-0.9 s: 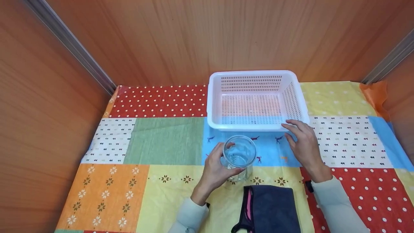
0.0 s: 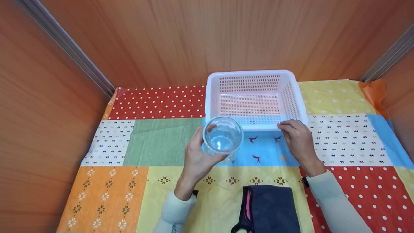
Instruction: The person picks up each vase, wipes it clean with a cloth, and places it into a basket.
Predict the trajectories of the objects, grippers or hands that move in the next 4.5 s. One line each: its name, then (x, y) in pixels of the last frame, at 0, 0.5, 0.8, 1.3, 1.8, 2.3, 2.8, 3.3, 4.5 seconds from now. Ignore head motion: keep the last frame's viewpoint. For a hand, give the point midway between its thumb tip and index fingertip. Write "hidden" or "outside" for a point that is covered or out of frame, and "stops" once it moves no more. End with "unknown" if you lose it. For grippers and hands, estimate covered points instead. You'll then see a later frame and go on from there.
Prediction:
clear glass vase: (223, 139) (222, 114) (229, 101) (235, 96) (239, 101) (239, 105) (241, 104) (244, 105) (242, 110)
left hand: (221, 137) (220, 114) (226, 102) (239, 97) (244, 100) (245, 104) (251, 102) (257, 105) (254, 109)

